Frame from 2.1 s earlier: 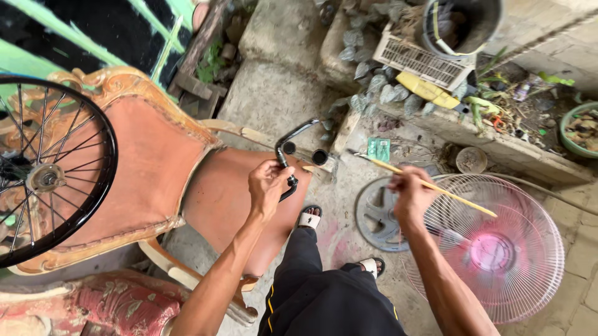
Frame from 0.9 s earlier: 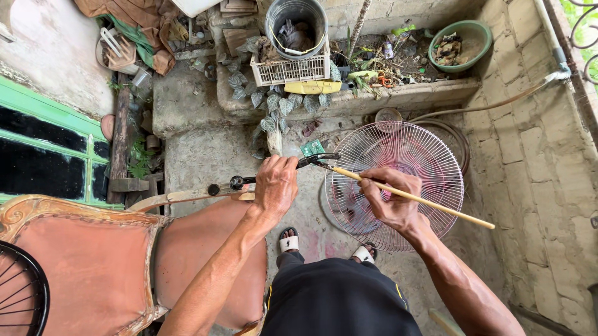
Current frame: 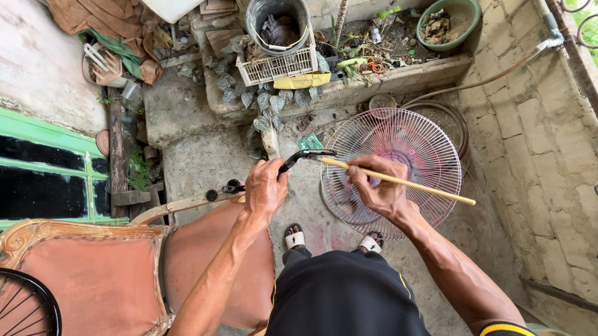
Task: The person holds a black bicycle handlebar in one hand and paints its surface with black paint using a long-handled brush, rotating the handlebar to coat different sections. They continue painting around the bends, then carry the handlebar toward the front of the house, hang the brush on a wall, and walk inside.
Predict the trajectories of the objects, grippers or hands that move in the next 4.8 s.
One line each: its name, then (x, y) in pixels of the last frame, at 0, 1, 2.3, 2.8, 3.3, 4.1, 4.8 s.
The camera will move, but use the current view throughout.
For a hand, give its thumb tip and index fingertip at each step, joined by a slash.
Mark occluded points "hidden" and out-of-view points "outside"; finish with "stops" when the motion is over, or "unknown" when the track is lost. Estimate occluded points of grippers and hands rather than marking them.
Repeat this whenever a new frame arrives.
black bent metal bicycle bar: (280, 170) (276, 172) (286, 175) (283, 175) (292, 168) (292, 168) (299, 165)
long wooden-handled paintbrush: (392, 179) (378, 187) (412, 160) (421, 154) (456, 152) (442, 172) (458, 165)
left hand: (286, 173)/(284, 164) (280, 180)/(276, 173) (294, 177)/(290, 165) (292, 176)/(287, 164) (297, 171)/(293, 161) (294, 173)/(290, 162) (302, 169)/(298, 158)
right hand: (352, 166)/(349, 162) (342, 172)/(338, 168) (370, 155)/(366, 154) (384, 149)/(380, 148) (417, 144)/(412, 143) (398, 172)/(392, 163) (422, 156)/(416, 151)

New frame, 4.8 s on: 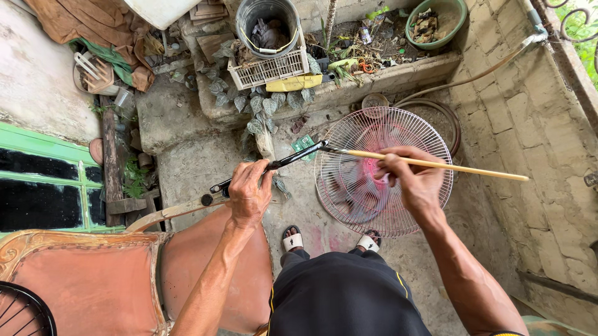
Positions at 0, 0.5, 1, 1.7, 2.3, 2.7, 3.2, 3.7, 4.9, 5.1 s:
black bent metal bicycle bar: (269, 167) (273, 168) (277, 173) (282, 176) (291, 170) (301, 175) (303, 179) (308, 182) stops
long wooden-handled paintbrush: (425, 163) (433, 161) (406, 176) (428, 174) (394, 193) (391, 187) (410, 188) (396, 194) (408, 159) (403, 157)
left hand: (272, 171)/(267, 160) (274, 172)/(270, 161) (285, 174)/(277, 164) (291, 178)/(284, 169) (297, 175)/(293, 167) (305, 181)/(304, 173) (306, 183)/(308, 181) (306, 183)/(311, 182) (309, 185)/(321, 182) (309, 187)/(321, 183)
right hand: (389, 154)/(384, 150) (397, 151)/(392, 147) (365, 166)/(360, 160) (382, 158)/(378, 152) (358, 178)/(351, 173) (351, 180)/(346, 172) (366, 171)/(363, 162) (355, 184)/(353, 176) (387, 153)/(381, 149) (383, 152)/(377, 149)

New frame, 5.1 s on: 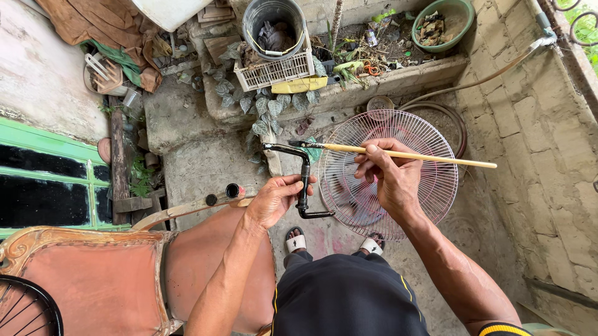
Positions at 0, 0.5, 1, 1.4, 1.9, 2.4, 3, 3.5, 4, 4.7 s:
black bent metal bicycle bar: (305, 179) (309, 184) (310, 187) (307, 191) (281, 188) (208, 241) (197, 239) (206, 233) (206, 232) (216, 202)
long wooden-handled paintbrush: (392, 154) (390, 160) (389, 159) (424, 164) (417, 177) (300, 193) (269, 176) (268, 180) (270, 184) (313, 178)
left hand: (300, 183)/(313, 180) (305, 186)/(317, 182) (307, 189)/(319, 185) (303, 194)/(314, 189) (279, 189)/(281, 184) (206, 243)/(205, 236) (193, 239)/(196, 235) (203, 235)/(206, 231) (207, 232)/(208, 226) (212, 204)/(212, 198)
right hand: (373, 148)/(367, 146) (366, 156)/(362, 153) (365, 157)/(362, 154) (399, 158)/(395, 158) (391, 172)/(387, 170) (280, 197)/(281, 193) (254, 182)/(257, 180) (254, 185)/(256, 183) (257, 188)/(257, 186) (293, 177)/(290, 177)

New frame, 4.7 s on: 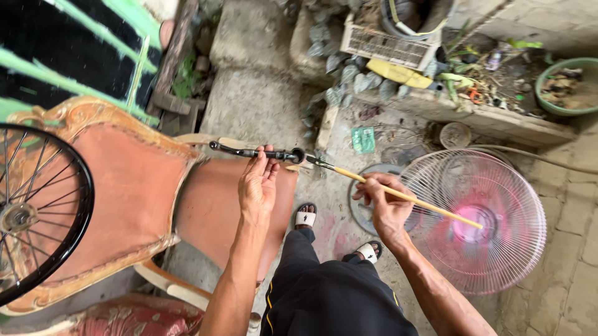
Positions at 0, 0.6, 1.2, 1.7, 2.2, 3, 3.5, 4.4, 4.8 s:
black bent metal bicycle bar: (265, 154) (317, 134) (324, 133) (325, 133) (322, 134) (309, 137) (313, 144) (316, 148) (314, 138)
long wooden-handled paintbrush: (394, 192) (441, 209) (455, 215) (430, 224) (419, 231) (430, 242) (450, 209) (459, 217) (427, 263)
left hand: (261, 155)/(262, 148) (314, 134)/(315, 127) (322, 134)/(323, 128) (322, 131)/(326, 128) (317, 132)/(319, 131) (303, 134)/(306, 133) (308, 144)/(318, 141) (309, 147)/(319, 142) (300, 134)/(309, 132)
right hand: (373, 180)/(367, 176) (407, 183)/(404, 177) (419, 183)/(416, 176) (400, 196)/(402, 188) (390, 205)/(392, 196) (395, 205)/(390, 201) (422, 192)/(417, 184) (419, 194)/(414, 189) (401, 233)/(396, 230)

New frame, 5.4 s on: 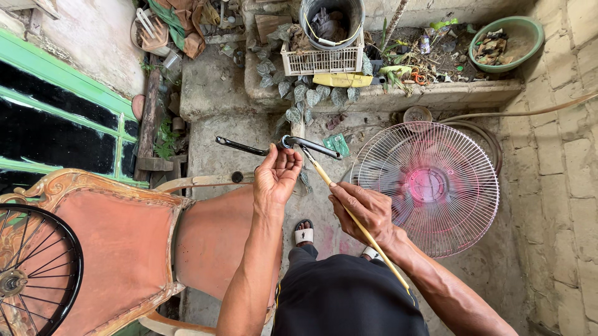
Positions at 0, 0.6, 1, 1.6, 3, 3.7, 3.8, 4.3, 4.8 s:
black bent metal bicycle bar: (281, 146) (284, 147) (283, 146) (283, 152) (222, 168) (197, 197) (200, 198) (202, 196) (182, 177)
long wooden-handled paintbrush: (355, 219) (357, 216) (363, 214) (377, 215) (381, 175) (279, 164) (277, 166) (277, 162) (301, 141)
left hand: (271, 146)/(276, 146) (275, 147)/(281, 144) (274, 147)/(283, 141) (277, 153)/(282, 146) (223, 170)/(224, 162) (197, 199)/(200, 193) (199, 199)/(202, 193) (201, 196)/(204, 190) (174, 176)/(180, 172)
right hand: (332, 196)/(332, 186) (332, 195)/(331, 184) (334, 194)/(334, 183) (343, 194)/(341, 185) (353, 170)/(351, 165) (264, 168)/(266, 164) (263, 169)/(265, 165) (261, 164)/(263, 162) (277, 143)/(274, 141)

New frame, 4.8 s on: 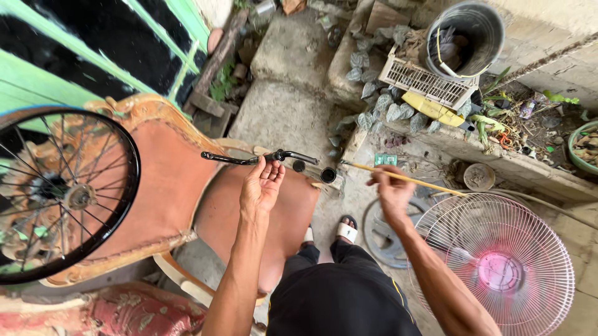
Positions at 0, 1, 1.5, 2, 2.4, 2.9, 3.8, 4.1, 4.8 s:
black bent metal bicycle bar: (267, 158) (279, 127) (279, 127) (273, 124) (273, 123) (272, 127) (269, 129) (269, 132) (267, 134)
long wooden-handled paintbrush: (404, 178) (411, 153) (408, 153) (401, 149) (398, 143) (398, 142) (408, 145) (414, 148) (410, 150)
left hand: (261, 154)/(266, 152) (267, 124)/(274, 124) (268, 126)/(274, 125) (262, 124)/(267, 125) (261, 122)/(266, 124) (259, 125)/(267, 124) (256, 127)/(262, 126) stops
right hand: (377, 168)/(373, 164) (388, 143)/(382, 138) (383, 143)/(378, 139) (381, 140)/(376, 136) (380, 137)/(375, 133) (381, 137)/(376, 133) (388, 139)/(383, 137) (391, 140)/(385, 136) (386, 144)/(381, 141)

